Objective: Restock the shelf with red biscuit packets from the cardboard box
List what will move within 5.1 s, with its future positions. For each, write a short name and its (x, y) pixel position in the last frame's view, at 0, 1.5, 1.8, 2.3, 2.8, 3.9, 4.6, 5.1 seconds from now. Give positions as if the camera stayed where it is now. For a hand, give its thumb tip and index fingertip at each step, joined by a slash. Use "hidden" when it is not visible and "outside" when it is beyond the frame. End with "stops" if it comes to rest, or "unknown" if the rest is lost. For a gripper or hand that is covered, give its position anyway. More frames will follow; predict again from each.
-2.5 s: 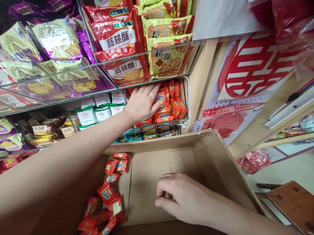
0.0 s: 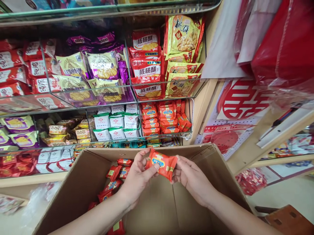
red biscuit packet: (161, 164) (170, 112) (167, 110) (167, 109) hidden hidden (166, 110) (166, 110)
red biscuit packet: (125, 173) (125, 173) (125, 173) (125, 173) (125, 173) (125, 173) (125, 173) (130, 178)
left hand: (160, 163)/(152, 151) (171, 111)/(165, 110) (165, 100)/(162, 99) (163, 98)/(156, 93) unknown
right hand: (177, 156)/(169, 164) (164, 174)/(167, 177) (161, 184)/(162, 185) (163, 192)/(162, 191) (167, 193)/(163, 193) (169, 208)/(165, 201) (172, 218)/(165, 208) (171, 223)/(165, 207)

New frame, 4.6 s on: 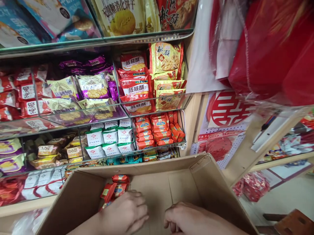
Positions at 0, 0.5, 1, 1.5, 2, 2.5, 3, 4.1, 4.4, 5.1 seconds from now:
red biscuit packet: (120, 189) (127, 197) (135, 206) (147, 220) (153, 187) (154, 197) (158, 194) (156, 183) (158, 155) (172, 114)
left hand: (144, 215)/(149, 213) (117, 205)/(130, 194) unknown
right hand: outside/(164, 232) outside/(165, 230) outside/(166, 230) (152, 220)/(151, 209) (159, 182)/(160, 183) (159, 181)/(162, 195) (161, 177)/(164, 187) (169, 169)/(164, 178) (163, 173)/(160, 187) (156, 198)/(160, 209)

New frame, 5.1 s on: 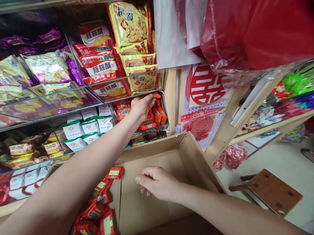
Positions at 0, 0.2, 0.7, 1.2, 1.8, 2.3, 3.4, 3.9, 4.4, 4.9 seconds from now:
red biscuit packet: (154, 99) (152, 101) hidden hidden hidden hidden (139, 107) stops
red biscuit packet: (107, 224) (107, 224) (107, 224) (107, 224) hidden hidden hidden hidden (143, 180) (148, 162)
left hand: (153, 92)/(149, 92) (154, 92)/(151, 92) (152, 105)/(150, 96) (155, 98)/(150, 94) (151, 98)/(153, 95) (153, 97)/(154, 94) unknown
right hand: (137, 179)/(141, 187) (136, 183)/(143, 192) (137, 193)/(141, 195) (137, 196)/(140, 197) (137, 198)/(138, 199) (140, 204)/(140, 199) unknown

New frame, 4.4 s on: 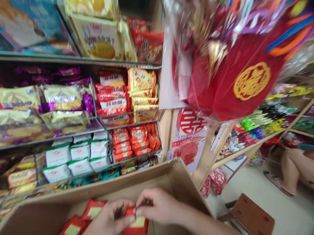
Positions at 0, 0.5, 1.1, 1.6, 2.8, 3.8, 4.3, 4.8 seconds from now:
red biscuit packet: (136, 221) (141, 198) (139, 190) (136, 153) (149, 133) (143, 136) (141, 138) (141, 138)
left hand: (140, 222)/(138, 218) (131, 187)/(135, 187) (137, 198)/(133, 183) (134, 155)/(131, 151) (150, 134)/(148, 127) (162, 132)/(154, 123) (134, 146)/(135, 139) (141, 152)/(126, 153)
right hand: (137, 220)/(136, 214) (143, 198)/(142, 189) (147, 189)/(148, 180) (150, 184)/(150, 176) (147, 223)/(145, 225) outside outside outside

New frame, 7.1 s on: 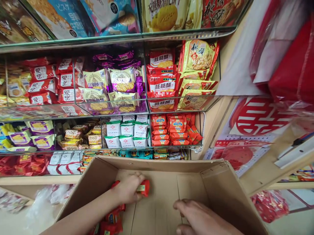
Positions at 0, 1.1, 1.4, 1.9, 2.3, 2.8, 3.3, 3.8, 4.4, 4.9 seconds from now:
red biscuit packet: (142, 188) (175, 183) (173, 178) (162, 122) (163, 120) (163, 120) (164, 121) (163, 120) stops
left hand: (143, 196)/(147, 183) (170, 184)/(166, 165) (171, 188)/(167, 164) (157, 128)/(161, 116) (158, 126)/(163, 120) (160, 121)/(164, 116) (160, 123)/(165, 116) (159, 123)/(163, 118) (158, 124)/(158, 127) (159, 125)/(158, 127)

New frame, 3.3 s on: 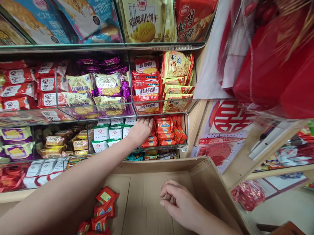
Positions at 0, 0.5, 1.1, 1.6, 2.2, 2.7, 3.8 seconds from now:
left hand: (148, 126)/(153, 119) (147, 126)/(151, 121) (147, 127)/(147, 130) (147, 128)/(147, 130) (147, 129)/(151, 128) (146, 134)/(149, 132) (150, 137)/(152, 133)
right hand: (166, 203)/(162, 201) (166, 207)/(161, 204) (165, 212)/(161, 208) (165, 216)/(162, 210) (165, 221)/(163, 212) (169, 225)/(165, 214) outside/(168, 217)

